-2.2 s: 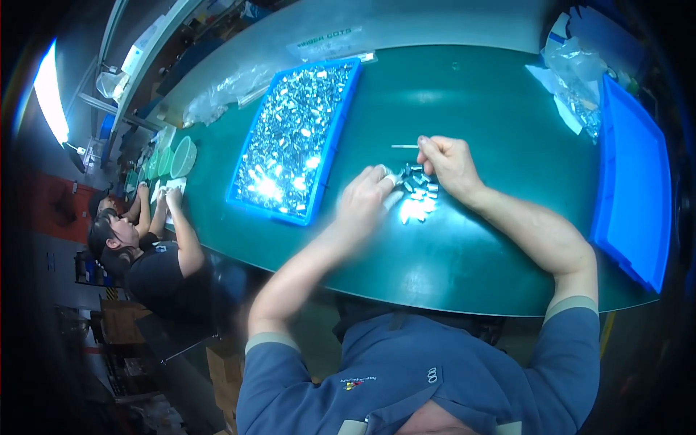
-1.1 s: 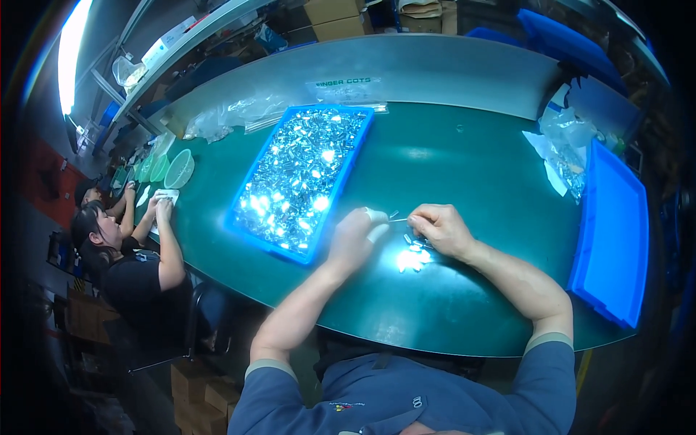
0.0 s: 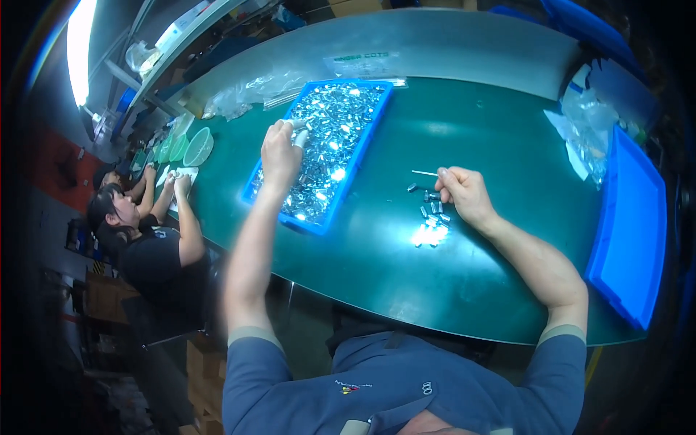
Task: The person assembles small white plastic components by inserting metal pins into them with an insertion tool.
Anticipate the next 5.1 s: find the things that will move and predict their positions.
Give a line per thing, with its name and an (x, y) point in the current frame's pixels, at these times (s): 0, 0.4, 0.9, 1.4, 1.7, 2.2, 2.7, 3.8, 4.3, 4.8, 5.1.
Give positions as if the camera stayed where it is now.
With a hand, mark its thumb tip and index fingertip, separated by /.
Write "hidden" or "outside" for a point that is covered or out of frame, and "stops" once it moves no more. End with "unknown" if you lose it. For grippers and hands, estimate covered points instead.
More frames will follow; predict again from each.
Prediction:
thin metal pin tool: (425, 173) (423, 170) (420, 185) (422, 189) (424, 194) (426, 190) (423, 176) (415, 187) (419, 191) (431, 159) (434, 155)
left hand: (308, 135)/(303, 127) (407, 197)/(407, 182) (402, 191)/(403, 182) (410, 197)/(409, 187) (417, 201)/(417, 191) (419, 197)/(418, 188) (309, 125)/(305, 117) (402, 193)/(401, 185) (411, 196)/(411, 188) (361, 125)/(362, 114) (418, 198)/(428, 183)
right hand: (440, 168)/(438, 188) (438, 168)/(437, 185) (433, 184)/(435, 191) (432, 184)/(432, 193) (428, 188)/(433, 203) (431, 181)/(435, 200) (438, 168)/(439, 191) (427, 184)/(433, 196) (425, 185)/(431, 203) (447, 155)/(444, 177) (450, 152)/(445, 175)

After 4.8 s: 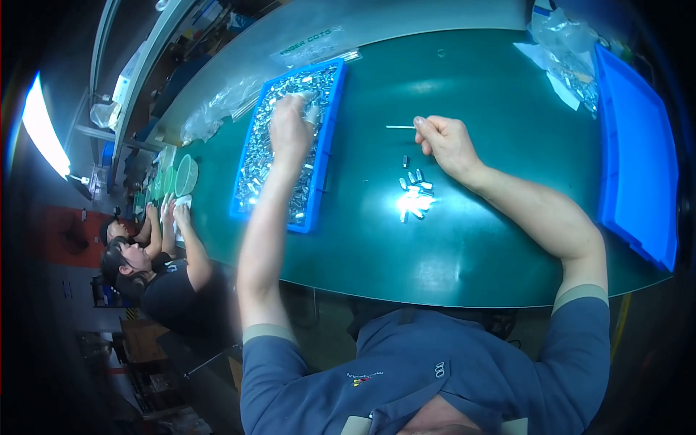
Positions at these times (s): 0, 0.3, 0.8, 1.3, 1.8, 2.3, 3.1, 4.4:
thin metal pin tool: (401, 127) (403, 123) (396, 147) (398, 155) (396, 155) (402, 113) (402, 117) (391, 159)
small shiny cap: (406, 161) (400, 162) (382, 157) (388, 161) (389, 156) hidden hidden hidden
small shiny cap: hidden hidden hidden hidden hidden hidden (399, 186) (388, 164)
left hand: (323, 112)/(320, 101) (399, 171)/(406, 153) (380, 165)/(377, 155) (385, 166)/(384, 158) (384, 163)/(381, 154) (316, 118)/(313, 112) (397, 190)/(397, 178) (384, 160)/(381, 154)
right hand: (417, 119)/(421, 143) (419, 116)/(422, 140) (409, 140)/(418, 155) (406, 149)/(414, 161) (401, 151)/(410, 168) (419, 113)/(420, 134) (417, 116)/(419, 136) (397, 159)/(404, 175)

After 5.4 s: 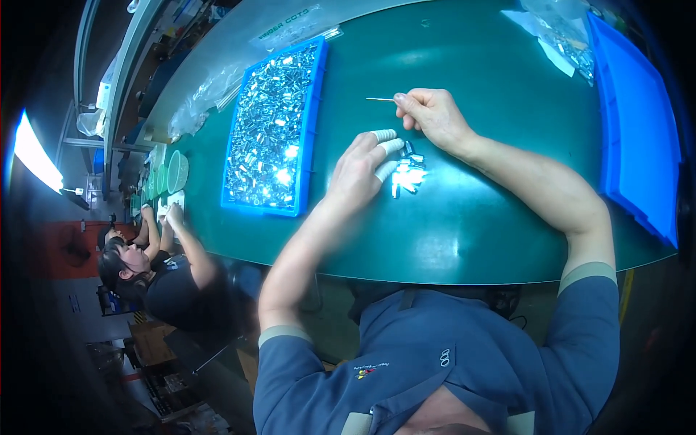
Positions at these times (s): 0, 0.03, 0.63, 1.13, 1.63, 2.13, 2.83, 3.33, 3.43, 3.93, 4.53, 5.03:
thin metal pin tool: (382, 99) (382, 100) (375, 126) (381, 135) (376, 131) (385, 100) (380, 125) (387, 132) (387, 129) (392, 92) (388, 94) (386, 102)
small shiny cap: (401, 152) (401, 152) (361, 135) (373, 142) (363, 135) hidden hidden hidden hidden hidden hidden hidden
small shiny cap: (410, 147) (410, 147) (410, 147) (410, 147) (410, 147) (410, 147) (367, 130) (383, 135) (382, 133) hidden hidden hidden
left hand: (392, 164)/(396, 145) (391, 164)/(394, 145) (360, 144)/(355, 136) (369, 147)/(366, 138) (359, 141)/(354, 134) (302, 111)/(296, 101) (368, 136)/(363, 127) (384, 141)/(381, 131) (385, 140)/(382, 131) (325, 109)/(321, 101) (379, 183)/(382, 165) (376, 188)/(374, 170)
right hand: (397, 95)/(402, 116) (396, 95)/(401, 116) (391, 121)/(396, 131) (388, 128)/(400, 143) (386, 122)/(395, 141) (399, 92)/(404, 115) (391, 116)/(400, 133) (388, 130)/(400, 142) (389, 130)/(402, 141) (407, 86)/(410, 111) (403, 85)/(406, 110) (400, 92)/(405, 115)

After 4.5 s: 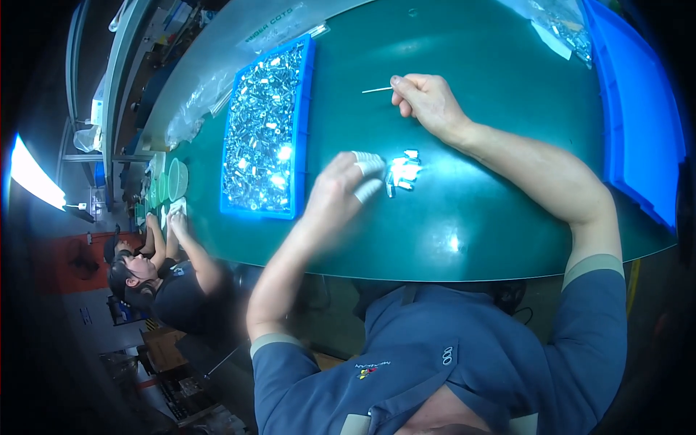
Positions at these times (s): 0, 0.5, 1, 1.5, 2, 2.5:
thin metal pin tool: (378, 89) (377, 98) (368, 135) (373, 136) (378, 144) (373, 147)
small shiny cap: hidden (382, 176) (354, 144) (364, 143) (370, 151) (370, 151)
left hand: (375, 181)/(377, 162) (372, 185)/(369, 168) (353, 153)/(348, 144) (367, 151)/(361, 141) (373, 157)/(368, 149) (372, 156)/(366, 147)
right hand: (394, 79)/(398, 104) (391, 87)/(397, 110) (380, 126)/(391, 138) (383, 129)/(385, 134) (380, 133)/(398, 149) (376, 143)/(388, 147)

